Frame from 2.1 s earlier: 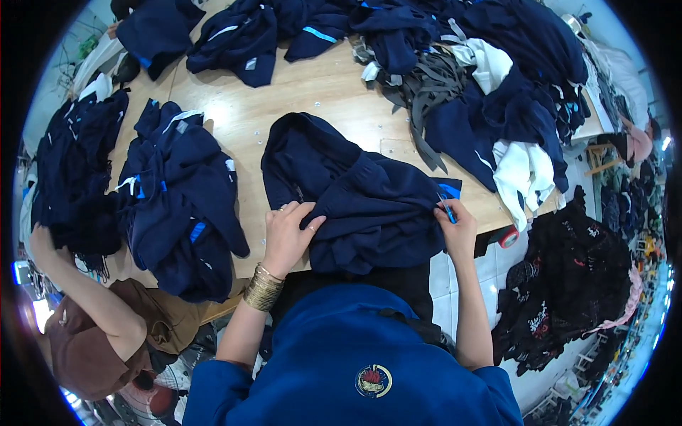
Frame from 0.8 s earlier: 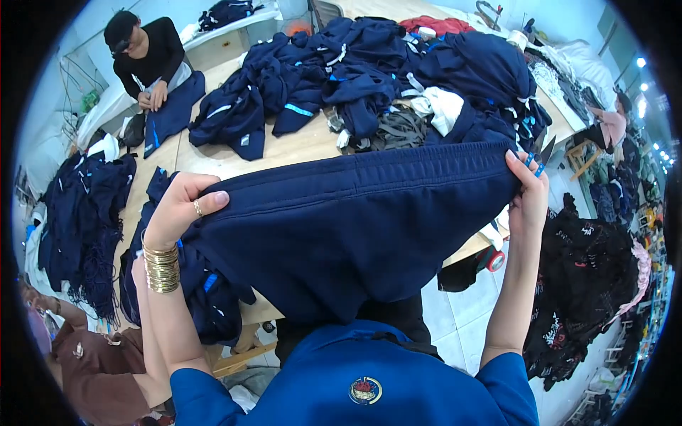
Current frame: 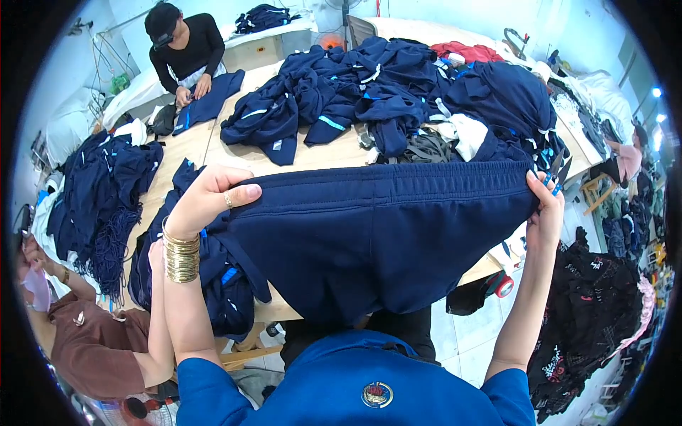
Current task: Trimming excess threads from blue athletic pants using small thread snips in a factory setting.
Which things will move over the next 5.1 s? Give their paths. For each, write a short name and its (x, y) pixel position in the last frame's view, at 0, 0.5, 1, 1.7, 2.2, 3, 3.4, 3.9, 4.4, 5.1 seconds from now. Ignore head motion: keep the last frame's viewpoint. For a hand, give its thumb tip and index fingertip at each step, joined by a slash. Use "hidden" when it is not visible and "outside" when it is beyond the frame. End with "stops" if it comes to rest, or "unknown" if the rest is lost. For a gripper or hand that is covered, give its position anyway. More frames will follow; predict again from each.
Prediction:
navy athletic shorts: (368, 236) (360, 241) (389, 260) (383, 254) (379, 253) (384, 255) (386, 255) (388, 258) (387, 259) (368, 276)
blue-handled thread snips: (554, 180) (550, 177) (471, 178) (438, 216) (412, 282) (407, 280) (421, 280) (416, 289) (440, 274) (498, 232)
left hand: (260, 187)/(245, 204) (254, 195)/(227, 209) (341, 267)/(350, 240) (364, 271)/(369, 260) (364, 277)/(372, 264) (372, 280)/(382, 270) (372, 276)/(382, 270) (380, 279)/(389, 276) (388, 277)/(395, 283) (305, 269)/(300, 266)
right hand: (530, 173)/(532, 174) (525, 171)/(528, 168) (442, 190)/(445, 192) (413, 218)/(415, 216) (387, 283)/(392, 275) (385, 281)/(389, 276) (402, 283)/(411, 266) (413, 300)/(429, 281) (419, 296)/(429, 265) (466, 227)/(457, 242)

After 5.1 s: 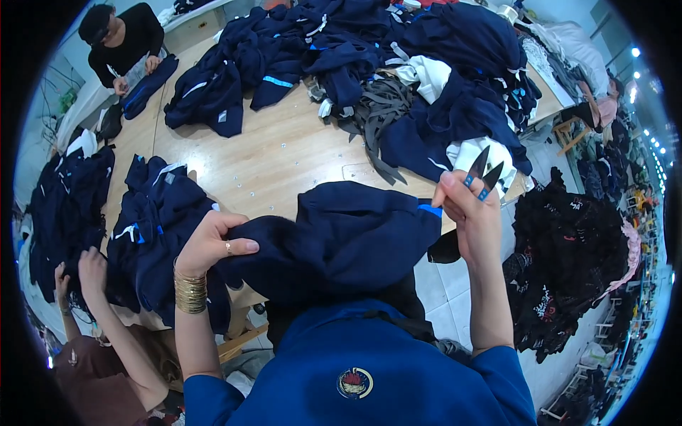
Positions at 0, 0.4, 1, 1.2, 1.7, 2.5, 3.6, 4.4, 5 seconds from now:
navy athletic shorts: (336, 243) (303, 262) (305, 253) (309, 250) (317, 214) (325, 224) (344, 220) (373, 245) (351, 250)
blue-handled thread snips: (482, 178) (354, 234) (473, 193) (480, 190) (501, 117) (470, 88) (564, 136) (437, 150) (386, 266)
left hand: (262, 247)/(259, 244) (244, 252)/(242, 243) (178, 228)/(169, 227) (175, 224)/(168, 223) (171, 179)/(165, 177) (232, 162)/(224, 148) (180, 200)/(174, 201) (365, 285)/(370, 266) (341, 242)/(353, 246)
right hand: (443, 174)/(434, 192) (355, 280)/(330, 259) (442, 228)/(448, 218) (458, 226)/(452, 208) (478, 135)/(493, 121) (447, 104)/(444, 98) (533, 144)/(534, 131) (406, 174)/(419, 173) (369, 272)/(375, 261)

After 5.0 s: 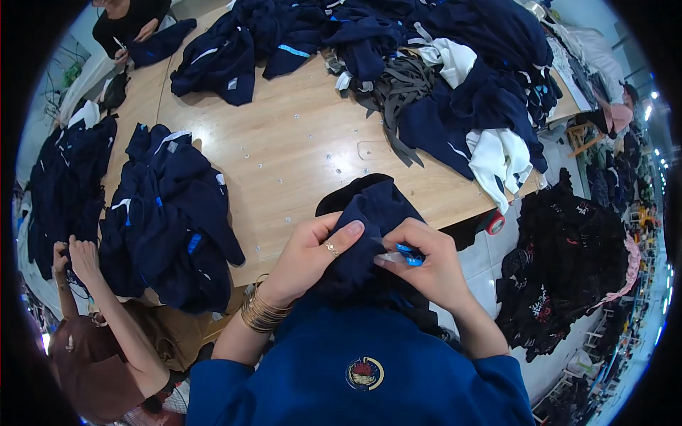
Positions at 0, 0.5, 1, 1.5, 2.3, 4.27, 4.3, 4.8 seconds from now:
navy athletic shorts: (368, 234) (373, 235) (372, 230) (377, 233) (375, 231) (361, 253) (359, 256) (393, 233)
blue-handled thread snips: (403, 253) (448, 256) (393, 291) (471, 247) (458, 249) (506, 204) (507, 203) (600, 133)
left hand: (358, 225)/(370, 230) (371, 237)/(379, 244) (379, 238)/(384, 245) (380, 240)/(385, 239) (376, 239)/(379, 240) (380, 210)/(376, 230) (386, 215)/(377, 234) (300, 254)/(294, 241)
right hand: (385, 259)/(392, 248) (407, 259)/(411, 240) (399, 263)/(397, 251) (434, 249)/(439, 232) (431, 251)/(437, 234) (455, 206)/(457, 215) (459, 199)/(458, 208) (567, 137)/(558, 126)

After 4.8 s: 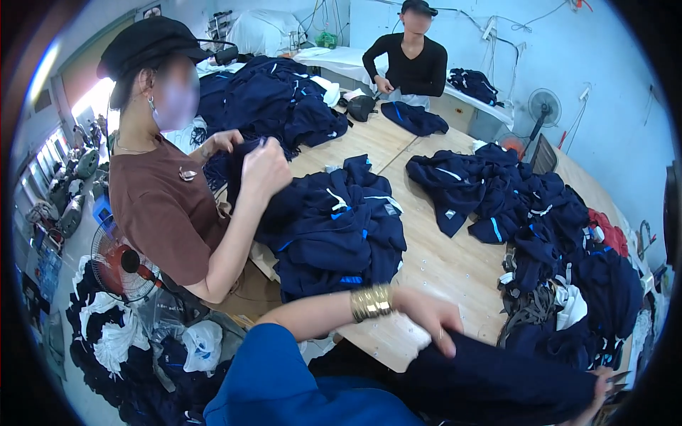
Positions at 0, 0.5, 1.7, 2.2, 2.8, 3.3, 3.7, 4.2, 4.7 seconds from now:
navy athletic shorts: (490, 383) (485, 325) (490, 332) (478, 303) (450, 321) (435, 324) (433, 327) (433, 318) (431, 317)
blue-handled thread snips: (615, 388) (615, 357) (624, 334) (624, 326) hidden hidden hidden (414, 389) (462, 368)
left hand: (454, 356)/(442, 347) (444, 227)/(418, 230) (460, 275)/(458, 272) (419, 220)/(400, 222) (435, 265)/(429, 261) (410, 305)/(407, 289) (405, 278)/(400, 273) (387, 376)/(403, 371) (394, 317)/(402, 318)
right hand: (597, 385)/(597, 378) (604, 347)/(603, 348) (603, 334)/(609, 319) (608, 321)/(616, 315) (553, 290)/(554, 292) (424, 384)/(424, 386) (430, 379)/(434, 383) (421, 392)/(428, 380) (457, 356)/(461, 354)

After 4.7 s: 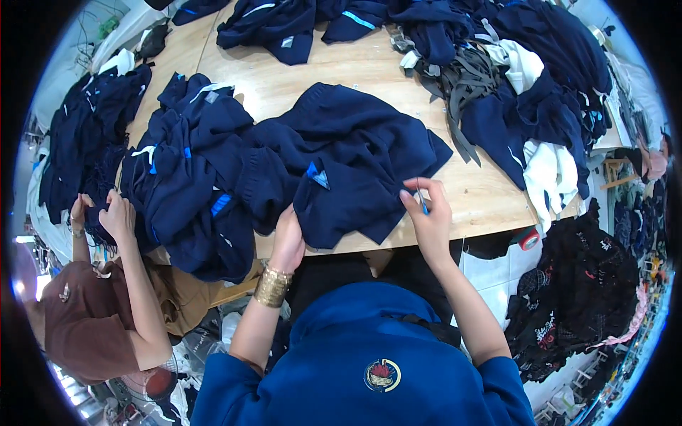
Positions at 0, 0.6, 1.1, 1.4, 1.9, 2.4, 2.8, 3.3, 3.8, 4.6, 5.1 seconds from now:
navy athletic shorts: (343, 165) (336, 167) (334, 168) (329, 170) (335, 171) (329, 173) (333, 175) (308, 174) (330, 164) (356, 179) (337, 168)
blue-handled thread snips: (422, 202) (380, 187) (374, 191) (421, 198) (414, 191) (423, 210) (436, 206) (444, 202) (433, 166) (451, 154) (465, 162)
left hand: (302, 199)/(314, 191) (294, 206)/(310, 194) (282, 215)/(298, 199) (255, 214)/(275, 195) (226, 211)/(238, 185) (259, 243)/(246, 187) (281, 259)/(260, 187) (192, 206)/(192, 182) (399, 229)/(400, 210) (359, 199)/(372, 193) (277, 175)/(296, 165)
right hand: (404, 192)/(408, 185) (363, 191)/(372, 183) (382, 197)/(386, 183) (391, 198)/(398, 174) (398, 204)/(405, 208) (417, 190)/(413, 207) (435, 180)/(436, 203) (421, 213)/(413, 212) (436, 175)/(438, 160) (429, 165)/(430, 157) (453, 175)/(456, 173)

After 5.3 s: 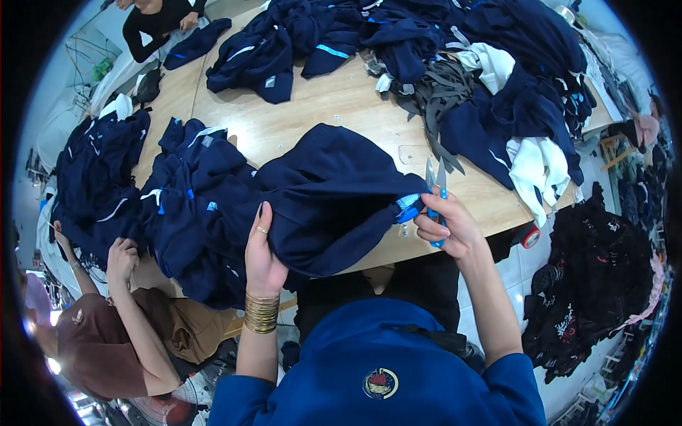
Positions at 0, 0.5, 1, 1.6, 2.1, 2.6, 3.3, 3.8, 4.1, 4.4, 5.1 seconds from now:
navy athletic shorts: (325, 197) (334, 201) (389, 211) (380, 216) (350, 217) (338, 142) (350, 174) (351, 171) (345, 168) (343, 165) (348, 170)
blue-handled thread snips: (437, 200) (438, 212) (444, 189) (449, 165) (456, 193) (462, 224) (466, 156) (454, 169) (447, 177) (392, 199) (429, 250)
left hand: (261, 207)/(280, 195) (261, 221)/(275, 199) (320, 277)/(332, 261) (319, 205)/(317, 196) (252, 138)/(258, 131) (269, 213)/(284, 199) (287, 190)/(296, 194) (297, 160)/(302, 163) (304, 192)/(307, 182) (361, 227)/(373, 232) (326, 180)/(325, 178)
right hand: (425, 189)/(429, 203) (426, 193)/(422, 210) (547, 180)/(537, 178) (440, 171)/(434, 153) (433, 173)/(430, 151) (468, 216)/(457, 204) (445, 166)/(444, 168) (443, 147)/(445, 147) (434, 182)/(435, 160) (409, 205)/(404, 194) (421, 243)/(413, 229)

